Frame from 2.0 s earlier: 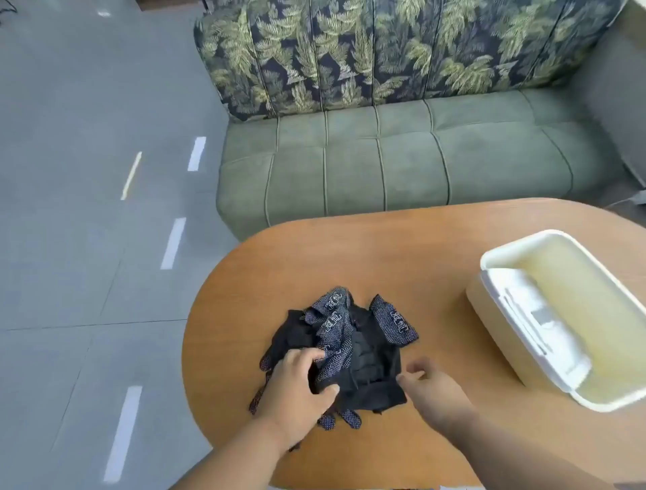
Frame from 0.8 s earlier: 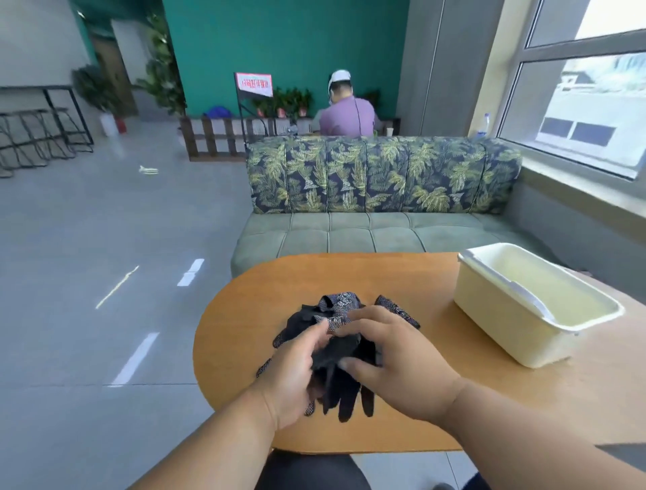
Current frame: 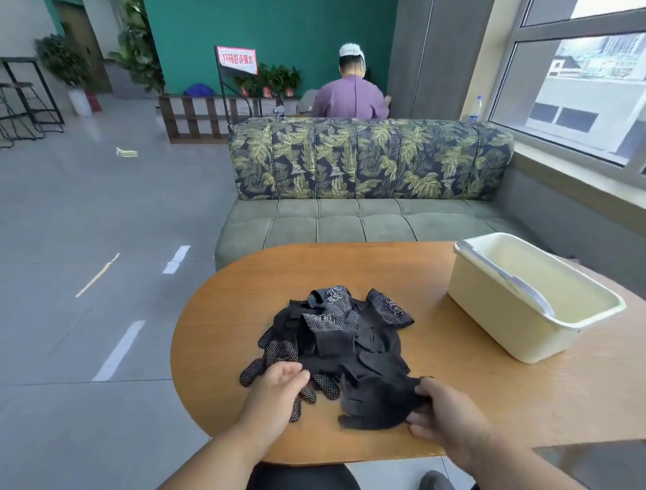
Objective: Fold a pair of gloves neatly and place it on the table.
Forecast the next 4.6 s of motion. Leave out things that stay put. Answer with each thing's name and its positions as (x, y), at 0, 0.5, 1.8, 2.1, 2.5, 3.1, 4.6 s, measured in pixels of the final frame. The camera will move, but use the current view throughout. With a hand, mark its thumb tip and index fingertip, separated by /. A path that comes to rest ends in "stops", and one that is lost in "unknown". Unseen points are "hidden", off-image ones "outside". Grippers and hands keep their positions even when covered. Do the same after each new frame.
black dotted work glove: (376, 400) (385, 403) (422, 436) (416, 437) (401, 435) (402, 438) (408, 440)
black dotted work glove: (318, 362) (318, 356) (406, 399) (404, 402) (394, 401) (396, 404) (396, 407)
left hand: (308, 369)/(307, 367) (320, 353)/(313, 321) (394, 416)/(410, 396) (399, 430)/(399, 408) (368, 433)/(365, 429) (378, 451)/(370, 441) (348, 405)/(339, 415)
right hand: (417, 392)/(408, 397) (435, 397)/(428, 407) (450, 398)/(449, 403) (442, 397)/(454, 412) (438, 402)/(448, 410) (441, 398)/(442, 399) (433, 405)/(441, 398)

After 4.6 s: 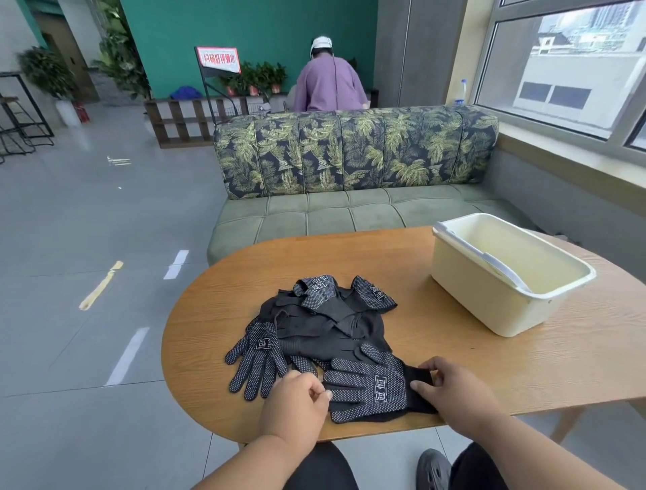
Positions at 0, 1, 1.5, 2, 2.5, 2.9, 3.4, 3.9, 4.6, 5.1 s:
black dotted work glove: (389, 415) (422, 380) (422, 384) (421, 383) (423, 383) hidden hidden hidden hidden hidden
left hand: (329, 386)/(322, 396) (328, 397)/(321, 404) (333, 396)/(323, 402) (325, 373)/(320, 382) (325, 371)/(323, 377) (332, 365)/(325, 374) (349, 346)/(344, 347) (363, 342)/(358, 343) (365, 348)/(355, 346) (367, 340)/(362, 336)
right hand: (411, 381)/(420, 374) (362, 424)/(358, 406) (361, 426)/(363, 419) (364, 419)/(360, 405) (364, 417)/(355, 395) (379, 403)/(375, 380) (378, 402)/(381, 371) (381, 401)/(379, 365) (381, 400)/(385, 358) (388, 389)/(391, 358)

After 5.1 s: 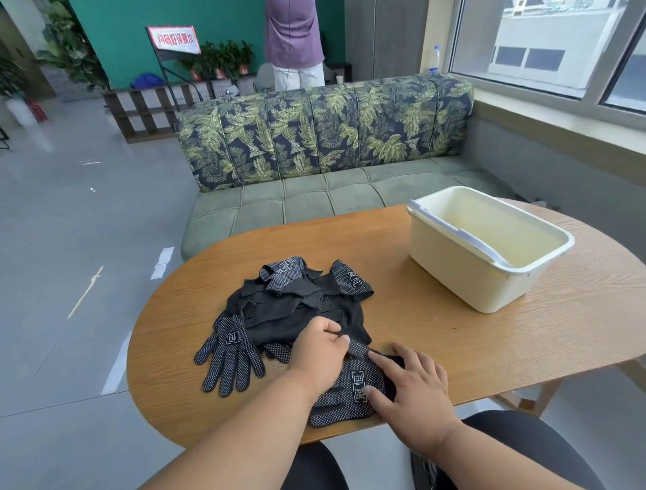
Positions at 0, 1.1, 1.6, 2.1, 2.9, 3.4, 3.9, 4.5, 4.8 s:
black dotted work glove: (350, 384) (373, 379) (371, 380) (350, 386) (350, 388) (348, 387) (350, 387) (343, 387) (343, 386)
left hand: (343, 333)/(339, 329) (368, 377)/(373, 347) (359, 371)/(360, 341) (308, 373)/(304, 367) (307, 389)/(303, 395) (322, 415)/(312, 410) (306, 404)/(307, 402) (327, 409)/(317, 401) (326, 407)/(315, 417)
right hand: (367, 383)/(371, 349) (387, 366)/(384, 350) (376, 371)/(383, 350) (377, 371)/(384, 350) (378, 372)/(384, 352) (378, 372)/(385, 351) (380, 374)/(385, 352) (368, 399)/(362, 396) (367, 404)/(362, 402)

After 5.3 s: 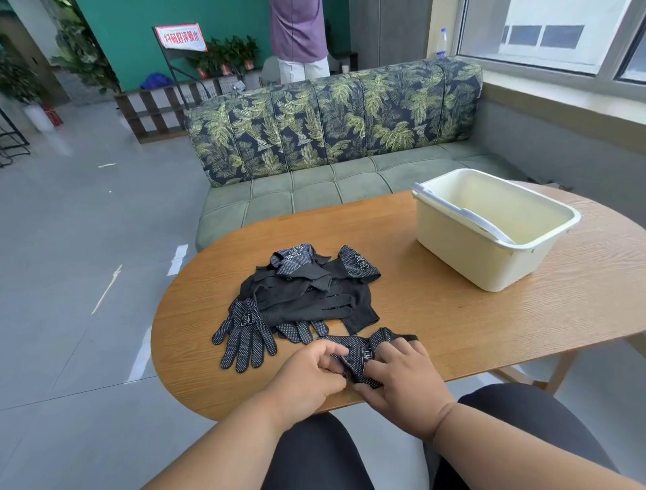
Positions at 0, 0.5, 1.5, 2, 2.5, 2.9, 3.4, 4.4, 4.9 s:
black dotted work glove: hidden hidden hidden (396, 368) (352, 353) (357, 349) (399, 349) hidden hidden
black dotted work glove: (361, 356) (364, 353) (376, 356) (373, 357) (370, 370) (367, 369) (389, 327) (420, 310) (417, 310)
left hand: (342, 380)/(347, 356) (352, 354)/(342, 357) (378, 377)/(363, 363) (387, 382)/(383, 367) (358, 363)/(329, 324) (348, 381)/(359, 347) (344, 345)/(347, 335) (308, 356)/(309, 340) (310, 357)/(310, 344)
right hand: (357, 386)/(379, 382) (363, 384)/(378, 382) (400, 349)/(414, 337) (397, 346)/(393, 321) (398, 370)/(374, 362) (390, 376)/(372, 356) (397, 311)/(399, 321) (408, 313)/(429, 286) (398, 320)/(422, 288)

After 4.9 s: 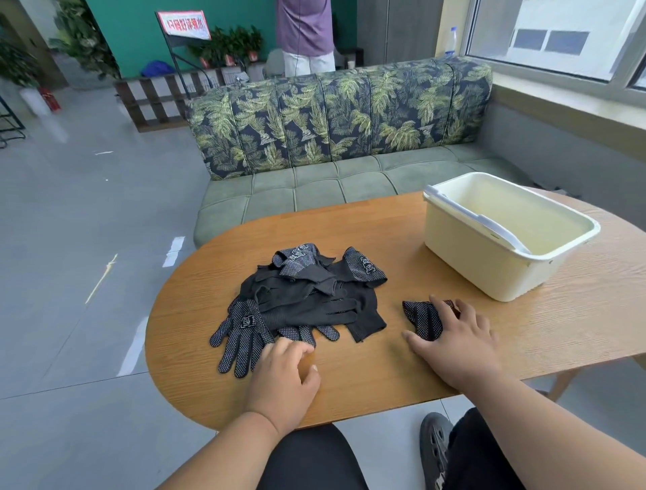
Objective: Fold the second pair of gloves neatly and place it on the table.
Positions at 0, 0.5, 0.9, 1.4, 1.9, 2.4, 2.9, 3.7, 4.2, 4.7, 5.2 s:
black dotted work glove: (426, 318) (427, 318) (431, 314) (429, 312) (442, 318) stops
black dotted work glove: (245, 331) (245, 331) (239, 321) (272, 361) (259, 326) (279, 363) (294, 390) (277, 386) (212, 338) (259, 320) (326, 373)
black dotted work glove: hidden hidden hidden hidden (289, 297) (305, 301) (305, 338) (353, 367) (292, 362) (320, 387) (346, 406)
left hand: (313, 365)/(313, 351) (314, 365)/(313, 351) (286, 345)/(281, 323) (270, 344)/(274, 338) (263, 314)/(268, 309) (294, 298)/(292, 287) (308, 347)/(311, 330) (274, 355)/(284, 347) (203, 325)/(204, 326) (264, 331)/(265, 327) (318, 409)/(330, 384)
right hand: (407, 329)/(432, 295) (417, 333)/(432, 298) (424, 325)/(442, 294) (420, 343)/(428, 301) (395, 365)/(390, 345) (396, 363)/(392, 347) (390, 365)/(387, 343) (395, 379)/(388, 365) (314, 336)/(307, 328) (373, 380)/(361, 374) (368, 370)/(378, 375)

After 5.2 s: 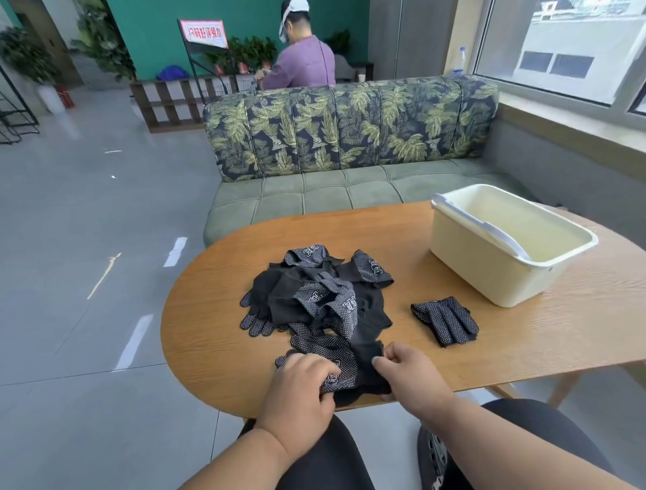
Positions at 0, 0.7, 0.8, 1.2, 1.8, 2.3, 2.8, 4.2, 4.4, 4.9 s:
black dotted work glove: (335, 364) (335, 374) (338, 373) (340, 369) (353, 369) stops
black dotted work glove: (353, 395) (340, 403) (341, 404) (343, 401) (351, 402) stops
left hand: (327, 397)/(338, 374) (301, 356)/(310, 349) (315, 342)/(326, 331) (316, 298)/(304, 270) (324, 361)/(320, 336) (321, 346)/(316, 353) (327, 348)/(321, 345) (318, 342)/(311, 341) (313, 346)/(306, 340) (309, 367)/(306, 369)
right hand: (375, 363)/(385, 367) (386, 368)/(378, 341) (386, 370)/(377, 343) (393, 368)/(383, 340) (400, 359)/(395, 334) (401, 350)/(397, 341) (402, 353)/(398, 341) (400, 352)/(394, 348) (394, 359)/(391, 349) (391, 377)/(386, 360)

